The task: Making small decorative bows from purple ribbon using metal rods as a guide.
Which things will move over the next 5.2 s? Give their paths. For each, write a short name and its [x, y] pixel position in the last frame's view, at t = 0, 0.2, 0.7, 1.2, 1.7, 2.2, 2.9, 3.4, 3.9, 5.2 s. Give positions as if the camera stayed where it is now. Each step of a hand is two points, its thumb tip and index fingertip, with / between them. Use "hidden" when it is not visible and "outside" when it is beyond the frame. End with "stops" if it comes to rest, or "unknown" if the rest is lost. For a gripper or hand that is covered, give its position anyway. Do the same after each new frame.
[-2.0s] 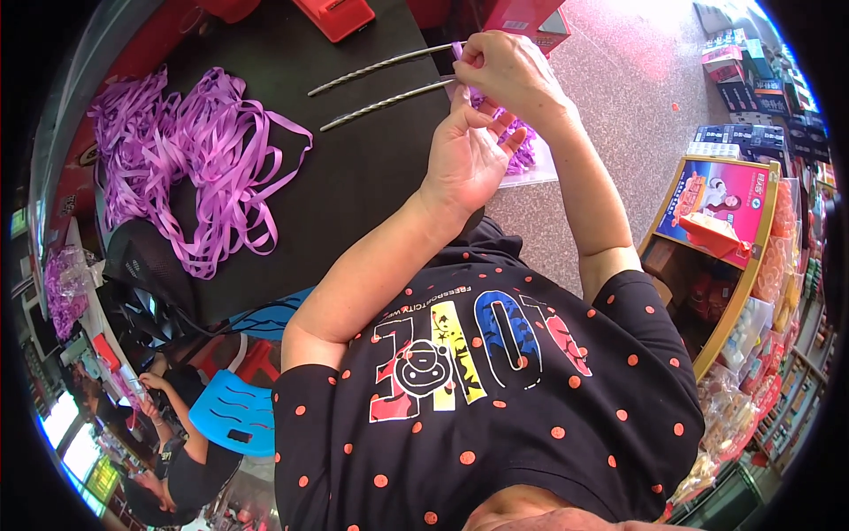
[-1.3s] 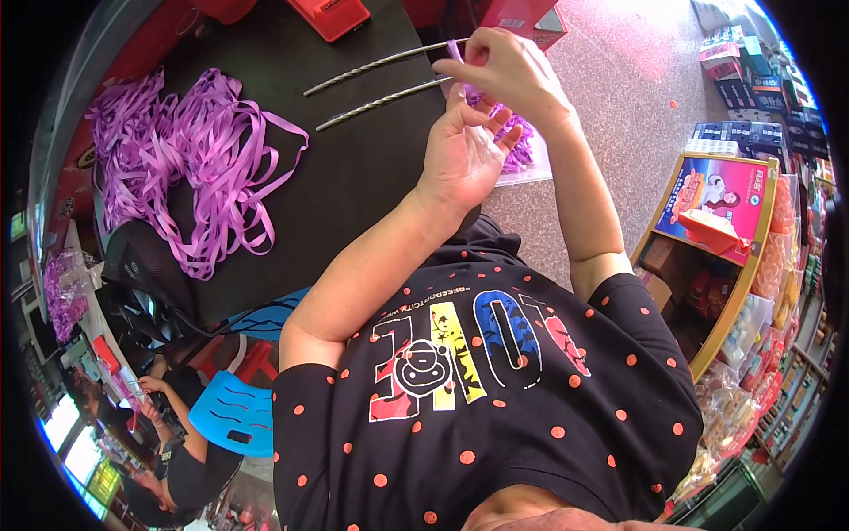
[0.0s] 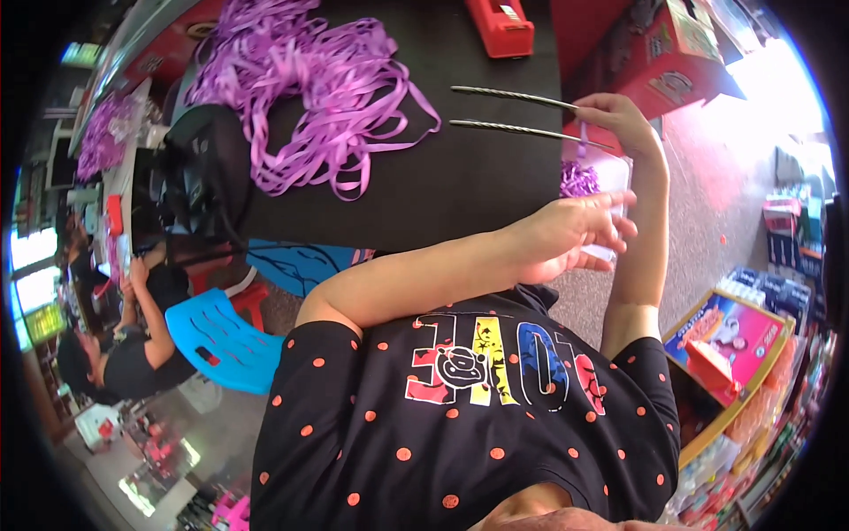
purple ribbon strip: hidden hidden hidden hidden [281, 3] [559, 158] [650, 260] [652, 176] [658, 166] [569, 120]
left hand: [609, 219]/[623, 197] [501, 234]/[537, 218] [298, 101]/[294, 96] [328, 84]/[323, 81] unknown
right hand: [577, 109]/[572, 108] [605, 118]/[598, 118] [590, 216]/[583, 217] [576, 267]/[573, 267] [639, 200]/[636, 183] [631, 149]/[638, 96] [685, 234]/[683, 218] [696, 187]/[689, 163] [664, 179]/[654, 165] [576, 123]/[563, 116]

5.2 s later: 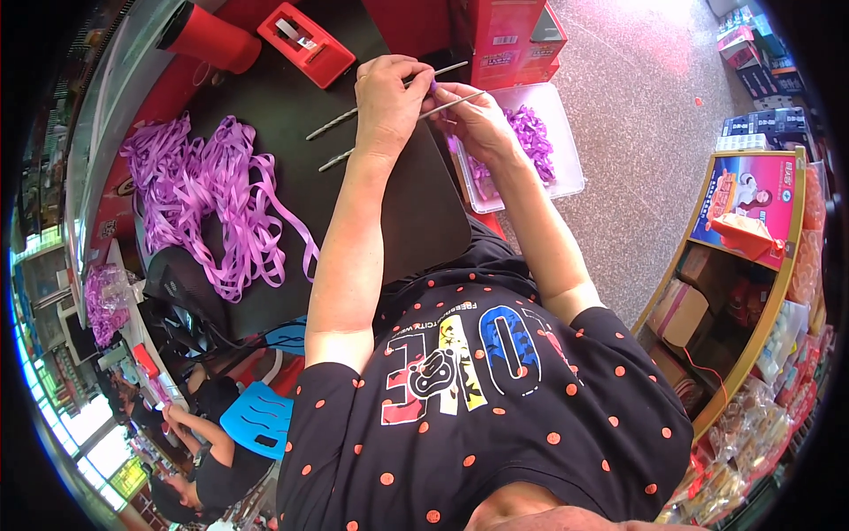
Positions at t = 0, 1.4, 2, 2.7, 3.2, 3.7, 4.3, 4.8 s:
purple ribbon strip: [434, 90] [451, 117] [445, 122] [451, 135] [453, 144] stops
right hand: [443, 88]/[429, 89] [470, 149]/[466, 148] [461, 169]/[470, 166] [473, 198]/[472, 191] [485, 226]/[473, 217] [483, 208]/[478, 197] [477, 216]/[470, 203] [478, 209]/[475, 198]

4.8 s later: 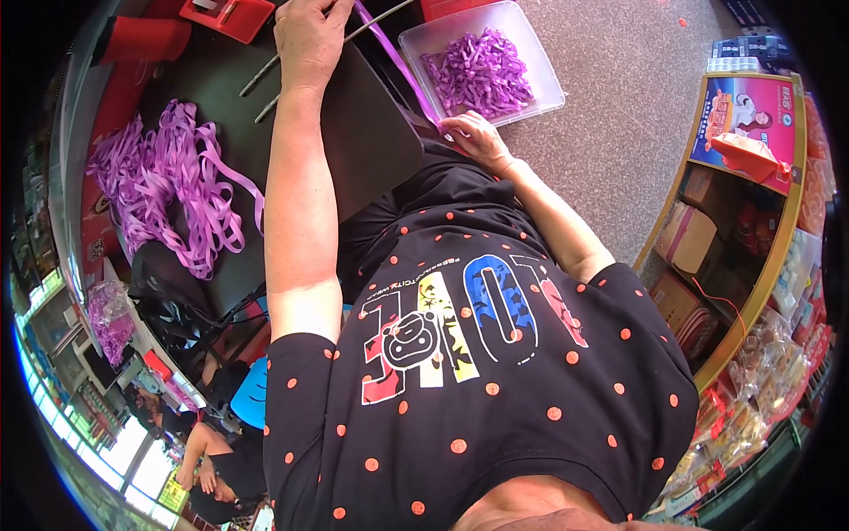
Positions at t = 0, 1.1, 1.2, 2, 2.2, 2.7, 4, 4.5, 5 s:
purple ribbon strip: [402, 68] [416, 83] [417, 85] outside outside outside [391, 45] [398, 51] [366, 6]
left hand: outside outside outside outside [354, 0]/outside [349, 13]/[350, 3] stops
right hand: [448, 136]/[442, 123] [482, 199]/[472, 183] [481, 203]/[472, 187] unknown

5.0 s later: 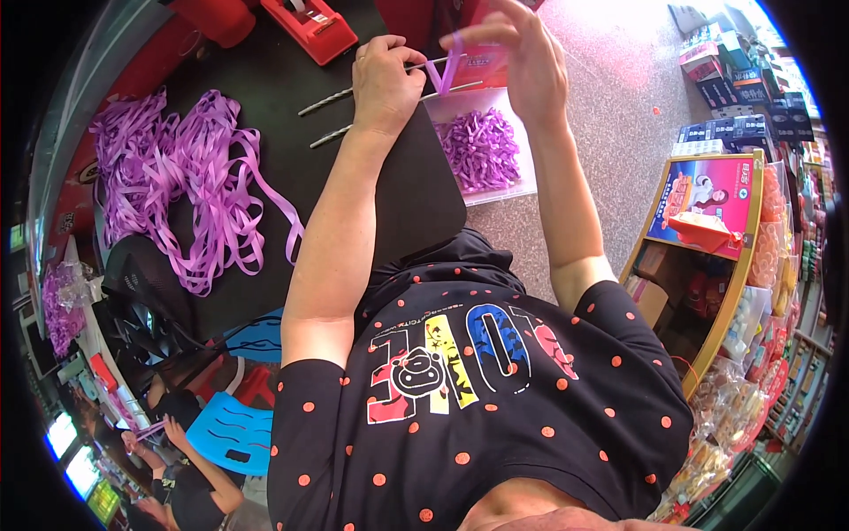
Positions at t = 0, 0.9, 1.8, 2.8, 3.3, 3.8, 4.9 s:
purple ribbon strip: [447, 76] [430, 66] [436, 80] stops
left hand: [416, 69]/[419, 60] [416, 72]/[417, 65] [422, 70]/[417, 64] [462, 117]/[487, 127] [417, 98]/[459, 85] [413, 98]/[444, 91] [414, 100]/[459, 81]
right hand: [534, 17]/outside outside/[428, 0] [458, 50]/[433, 46] [483, 74]/[460, 76] [485, 78]/[462, 76] [505, 93]/[492, 82] [457, 102]/[455, 99]

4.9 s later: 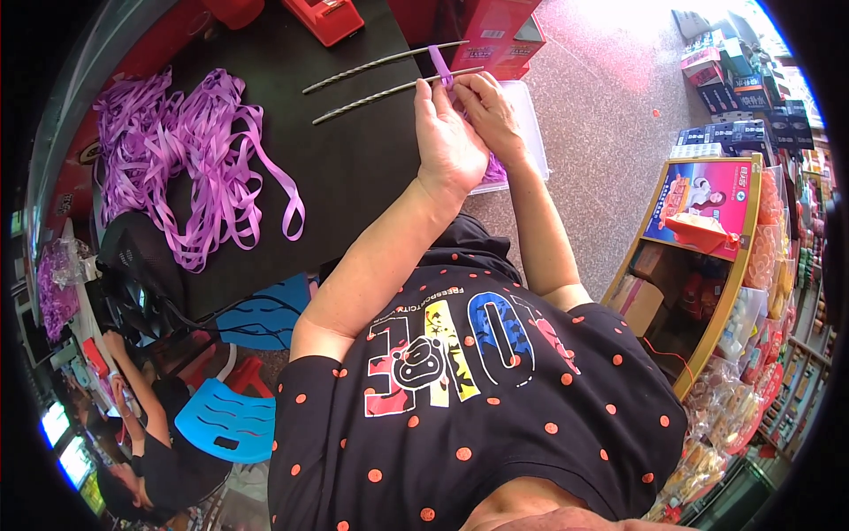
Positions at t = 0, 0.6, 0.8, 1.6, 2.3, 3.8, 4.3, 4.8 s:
left hand: [417, 81]/[462, 66] [417, 82]/[461, 67] [417, 81]/[462, 66] [418, 83]/[463, 69] [411, 82]/[456, 72] [420, 81]/[453, 81] [419, 81]/[454, 76] [432, 79]/[458, 76]
right hand: [458, 88]/[456, 85] [458, 88]/[456, 85] [460, 86]/[456, 83] [452, 95]/[456, 88] [471, 77]/[473, 68] outside [350, 7]/[360, 13] outside/[426, 38]

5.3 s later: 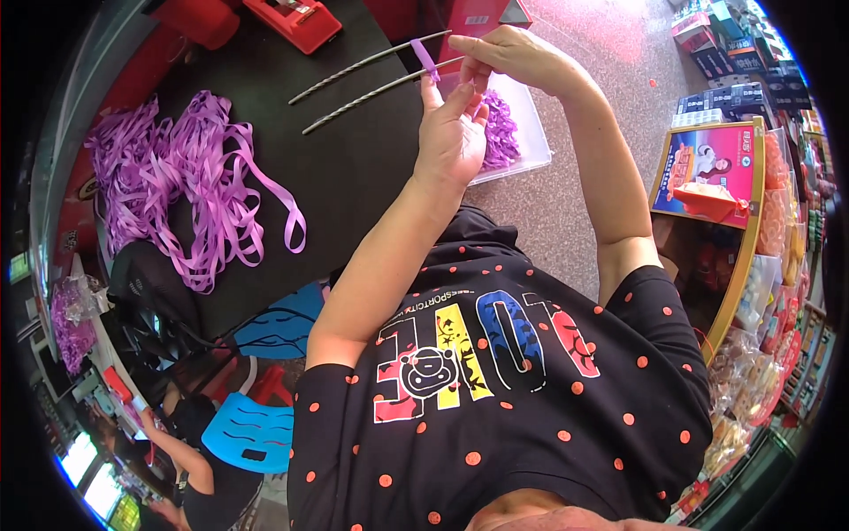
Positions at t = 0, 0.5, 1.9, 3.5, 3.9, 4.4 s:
left hand: [472, 85]/[430, 71] [470, 89]/[427, 71] [473, 86]/[437, 66] [462, 91]/[438, 71] [472, 105]/[438, 64] [471, 105]/[439, 57]
right hand: [452, 42]/[469, 75] [483, 78]/[481, 79] [426, 53]/[438, 49] [435, 58]/[426, 63] [444, 41]/[435, 55] [446, 40]/[441, 53]

